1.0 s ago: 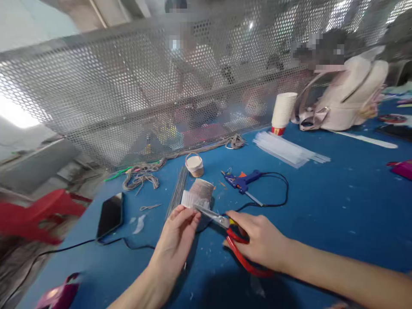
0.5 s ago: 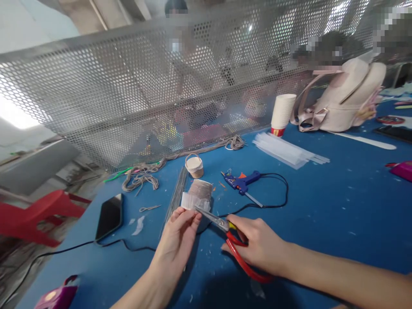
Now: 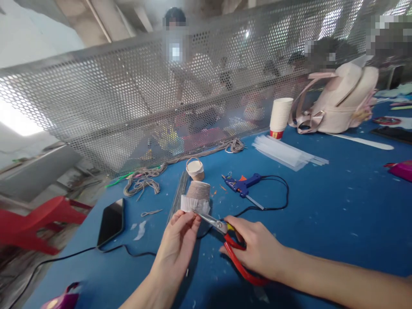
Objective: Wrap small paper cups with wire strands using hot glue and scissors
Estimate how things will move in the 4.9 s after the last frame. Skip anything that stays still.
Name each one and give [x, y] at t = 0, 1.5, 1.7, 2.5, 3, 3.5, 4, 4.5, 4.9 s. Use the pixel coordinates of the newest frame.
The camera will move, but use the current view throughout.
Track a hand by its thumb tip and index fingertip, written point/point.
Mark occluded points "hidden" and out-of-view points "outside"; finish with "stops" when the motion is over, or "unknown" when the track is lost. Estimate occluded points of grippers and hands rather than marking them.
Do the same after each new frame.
red and yellow scissors: [229, 234] [217, 225] [218, 225] [214, 230] [211, 229] [211, 234] [213, 232] [225, 191] [215, 191]
left hand: [191, 214]/[185, 212] [189, 211]/[179, 216] [191, 211]/[179, 215] [191, 211]/[181, 214] [191, 211]/[182, 214] [194, 212]/[184, 214] [196, 213]/[184, 215] [191, 208]/[188, 199] [191, 201]/[187, 196]
right hand: [222, 250]/[224, 227] [210, 235]/[214, 217] [211, 234]/[214, 215] [208, 238]/[212, 224] [204, 238]/[209, 223] [203, 244]/[208, 225] [205, 240]/[207, 228] [214, 200]/[219, 185] [198, 211]/[212, 188]

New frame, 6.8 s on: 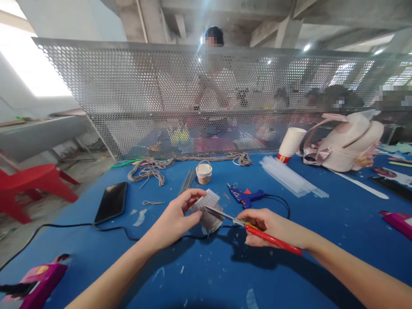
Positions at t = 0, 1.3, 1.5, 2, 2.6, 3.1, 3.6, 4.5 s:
wrapped paper cup with white trim: [209, 212] [211, 226] [211, 227] [211, 230] [213, 216] [212, 199] [210, 201] [201, 194]
red and yellow scissors: [248, 227] [250, 228] [251, 229] [251, 232] [253, 195] [234, 195] [228, 194] [242, 214]
left hand: [202, 215]/[208, 196] [201, 228]/[217, 212] [201, 229]/[217, 213] [201, 235]/[218, 219] [208, 218]/[212, 209] [200, 213]/[208, 203] [208, 215]/[210, 213] [197, 202]/[200, 197]
right hand: [242, 243]/[237, 230] [251, 254]/[248, 241] [250, 248]/[249, 243] [254, 256]/[254, 245] [244, 199]/[243, 196] [221, 204]/[228, 191] [213, 198]/[222, 187] [238, 232]/[235, 213]

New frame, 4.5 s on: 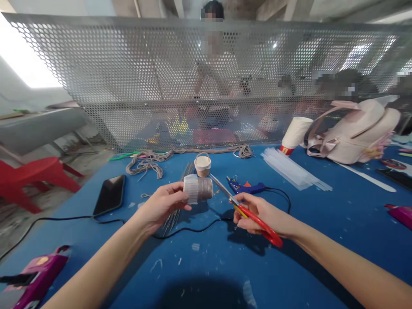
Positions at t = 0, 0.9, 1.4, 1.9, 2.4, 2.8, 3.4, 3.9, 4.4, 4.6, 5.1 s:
wrapped paper cup with white trim: [198, 189] [198, 191] [203, 194] [202, 200] [198, 205] [199, 206] [199, 204] [201, 206] stops
red and yellow scissors: [240, 209] [237, 230] [236, 228] [240, 225] [240, 227] [241, 226] [241, 224] [239, 222] stops
left hand: [193, 197]/[196, 191] [183, 199]/[194, 201] [193, 196]/[195, 184] [194, 197]/[200, 190] [194, 197]/[200, 194] [195, 206]/[203, 193] [192, 205]/[201, 192] [193, 208]/[203, 196] [192, 209]/[203, 198] stops
right hand: [235, 228]/[232, 207] [233, 249]/[229, 226] [231, 245]/[227, 226] [235, 240]/[231, 230] [237, 244]/[232, 232] [237, 243]/[231, 231] [239, 238]/[233, 231] [237, 239]/[231, 230] [237, 237]/[231, 228] [238, 237]/[230, 228] [237, 234]/[232, 230]

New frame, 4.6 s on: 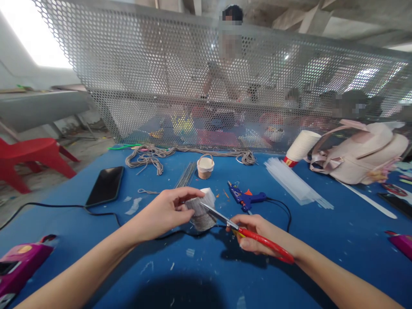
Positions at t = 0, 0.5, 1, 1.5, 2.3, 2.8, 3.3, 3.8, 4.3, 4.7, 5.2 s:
wrapped paper cup with white trim: [202, 210] [202, 212] [200, 217] [199, 222] [195, 233] [194, 234] [192, 238] [191, 243] [189, 244] [195, 203] [196, 183]
red and yellow scissors: [239, 230] [241, 230] [242, 230] [243, 231] [245, 234] [244, 234] [244, 235] [242, 235] [240, 234] [247, 229] [228, 217]
left hand: [193, 212]/[205, 201] [190, 211]/[205, 202] [187, 216]/[204, 206] [188, 221]/[206, 213] [181, 231]/[206, 225] [181, 233]/[206, 228] [179, 236]/[206, 235] [179, 241]/[206, 242] [176, 241]/[206, 245] [185, 202]/[201, 188] [190, 189]/[188, 174]
right hand: [239, 248]/[229, 236] [237, 244]/[231, 239] [239, 252]/[236, 242] [240, 252]/[237, 243] [247, 256]/[238, 246] [243, 255]/[239, 248] [247, 260]/[238, 248] [245, 260]/[241, 249] [244, 262]/[239, 247] [239, 247]/[232, 223] [223, 222]/[221, 204]

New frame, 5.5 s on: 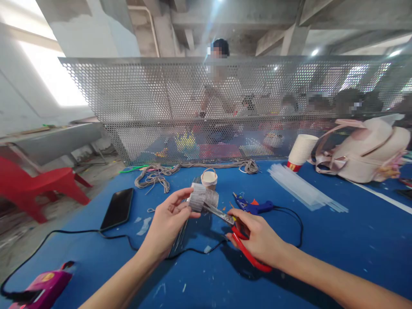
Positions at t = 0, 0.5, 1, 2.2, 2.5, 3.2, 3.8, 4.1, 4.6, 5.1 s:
red and yellow scissors: [236, 228] [233, 228] [232, 229] [231, 228] [230, 226] [229, 226] [233, 207] [232, 204] [226, 218] [240, 238]
left hand: [196, 206]/[196, 191] [198, 206]/[194, 194] [198, 205]/[192, 195] [200, 208]/[193, 197] [201, 208]/[193, 197] [200, 207]/[194, 198] [206, 213]/[200, 198] [206, 212]/[206, 200] [203, 207]/[205, 203] [194, 207]/[194, 208]
right hand: [229, 234]/[226, 216] [226, 236]/[224, 220] [226, 233]/[223, 215] [221, 234]/[223, 220] [220, 234]/[223, 216] [218, 236]/[221, 218] [218, 210]/[224, 198] [218, 212]/[225, 196] [224, 222]/[221, 201] [235, 249]/[228, 227]

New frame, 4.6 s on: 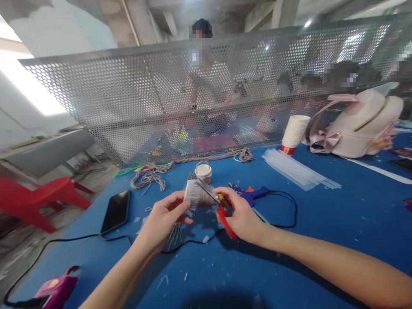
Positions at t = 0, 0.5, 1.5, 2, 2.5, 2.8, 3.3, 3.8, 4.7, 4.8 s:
wrapped paper cup with white trim: [199, 194] [195, 195] [195, 194] [197, 195] [197, 198] [198, 202] [199, 206] stops
red and yellow scissors: [220, 209] [235, 226] [232, 222] [231, 221] [234, 221] [234, 223] [235, 225] [236, 227] stops
left hand: [194, 201]/[198, 197] [186, 202]/[187, 204] [184, 202]/[186, 201] [187, 202]/[190, 200] [184, 204]/[193, 196] [187, 199]/[194, 194] [187, 200]/[193, 196] [195, 214]/[195, 198] stops
right hand: [218, 213]/[214, 194] [230, 237]/[223, 218] [227, 230]/[223, 212] [225, 227]/[222, 208] [227, 228]/[224, 211] [227, 233]/[224, 222] [227, 237]/[225, 224] [230, 236]/[228, 225] [234, 232]/[227, 240] [235, 231]/[228, 241]

